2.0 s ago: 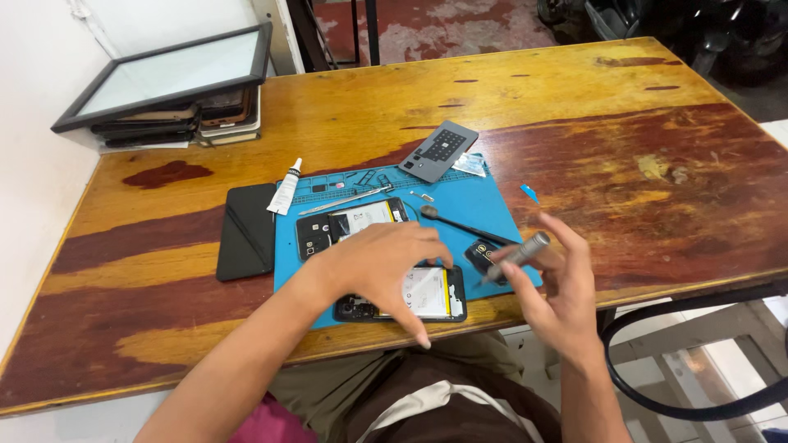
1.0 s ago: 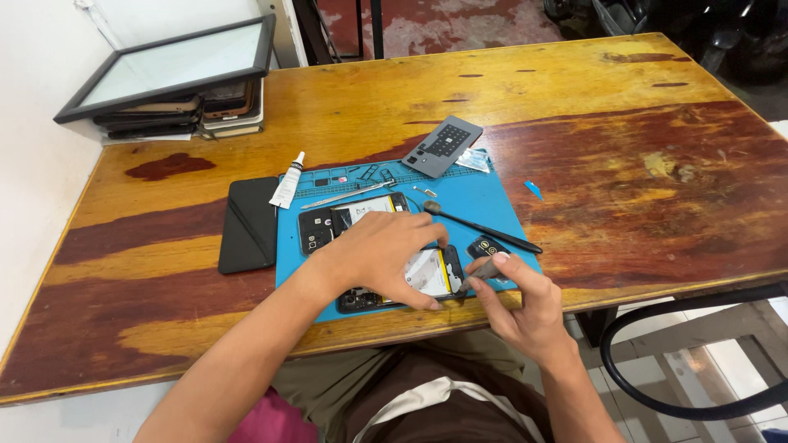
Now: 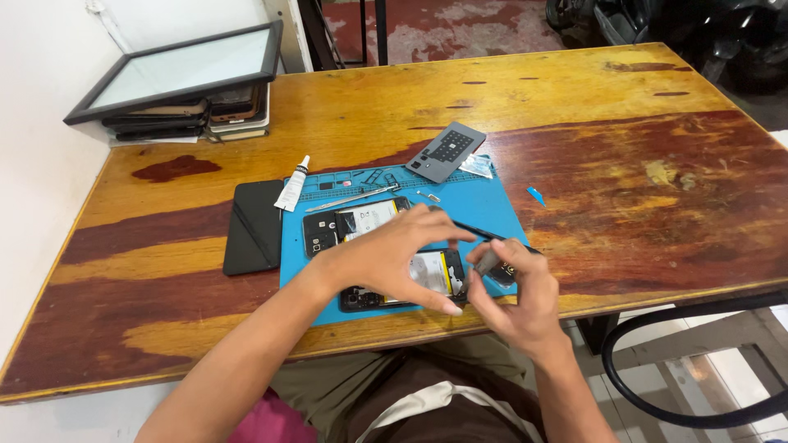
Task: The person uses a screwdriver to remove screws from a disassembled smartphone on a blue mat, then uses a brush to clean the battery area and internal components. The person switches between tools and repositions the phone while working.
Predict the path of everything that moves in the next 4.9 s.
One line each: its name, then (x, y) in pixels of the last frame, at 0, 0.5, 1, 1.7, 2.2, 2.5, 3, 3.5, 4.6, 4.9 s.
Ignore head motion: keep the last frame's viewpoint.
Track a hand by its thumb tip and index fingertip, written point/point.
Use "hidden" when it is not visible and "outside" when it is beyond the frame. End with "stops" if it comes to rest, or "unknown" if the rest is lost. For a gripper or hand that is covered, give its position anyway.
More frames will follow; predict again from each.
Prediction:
grey precision screwdriver: (481, 265) (474, 279) (475, 277) (486, 242) (505, 236) (424, 258) (402, 270) (398, 270) (393, 277) (389, 276)
left hand: (448, 317)/(473, 244) (447, 308)/(456, 270) (446, 270)/(413, 254) (449, 275)/(453, 266) (441, 233)/(442, 227) (414, 196)/(412, 190) (416, 196)/(411, 181) (415, 202)/(411, 192) (373, 297)/(389, 285) (366, 297)/(401, 263)
right hand: (464, 272)/(494, 239) (483, 270)/(491, 260) (484, 266)/(490, 257) (506, 234)/(514, 225) (531, 224)/(542, 214) (448, 245)/(451, 236) (415, 253)/(415, 245) (410, 254)/(410, 245) (402, 270)/(407, 258) (390, 282)/(394, 258)

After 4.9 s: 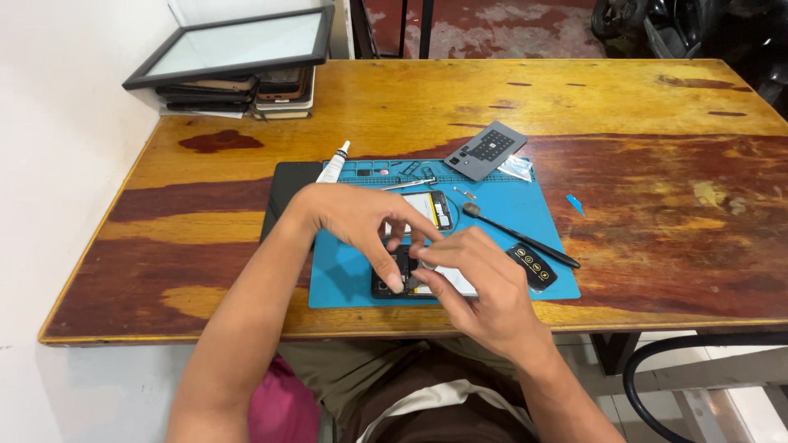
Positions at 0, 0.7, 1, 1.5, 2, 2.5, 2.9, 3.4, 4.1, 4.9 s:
grey precision screwdriver: (420, 267) (424, 264) (428, 257) (443, 256) (515, 227) (534, 225) (457, 231) (436, 228) (436, 227) (427, 244)
left hand: (391, 286)/(429, 257) (390, 287)/(409, 276) (392, 277)/(435, 248) (415, 217)/(427, 215) (461, 253)/(463, 241) (463, 237)/(465, 230) (448, 202)/(443, 196) (444, 194)/(434, 186) (441, 197)/(434, 188) (411, 211)/(373, 205)
right hand: (419, 274)/(428, 250) (406, 275)/(426, 252) (412, 273)/(421, 242) (435, 262)/(454, 220) (500, 225)/(539, 198) (517, 220)/(561, 196) (442, 238)/(478, 200) (422, 237)/(442, 207) (417, 239)/(443, 206) (436, 230)/(445, 228)

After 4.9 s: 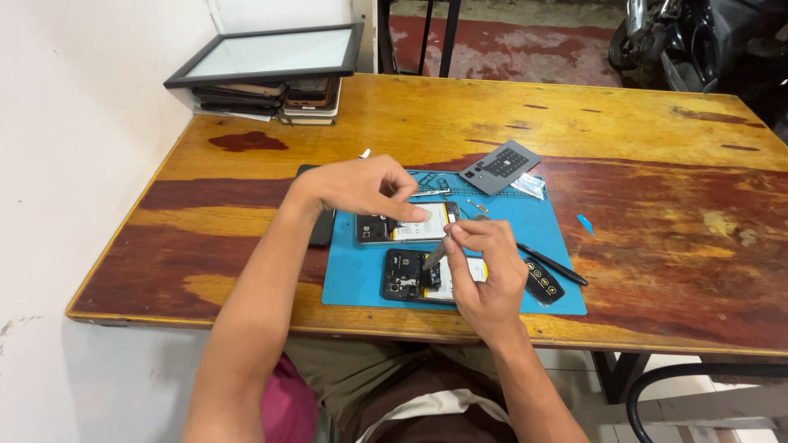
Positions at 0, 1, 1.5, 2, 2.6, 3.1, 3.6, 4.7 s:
grey precision screwdriver: (437, 252) (428, 254) (468, 245) (507, 232) (461, 236) (445, 239) (447, 236) (448, 221)
left hand: (423, 220)/(386, 212) (418, 251)/(394, 247) (441, 221)/(442, 209) (470, 259)/(474, 249) (457, 223)/(458, 217) (440, 191)/(434, 185) (444, 203)/(436, 190) (430, 241)/(390, 204)
right hand: (447, 240)/(456, 237) (432, 239)/(443, 238) (494, 225)/(502, 227) (537, 208)/(543, 213) (477, 230)/(484, 231) (459, 225)/(467, 224) (461, 221)/(470, 219) (426, 217)/(440, 206)

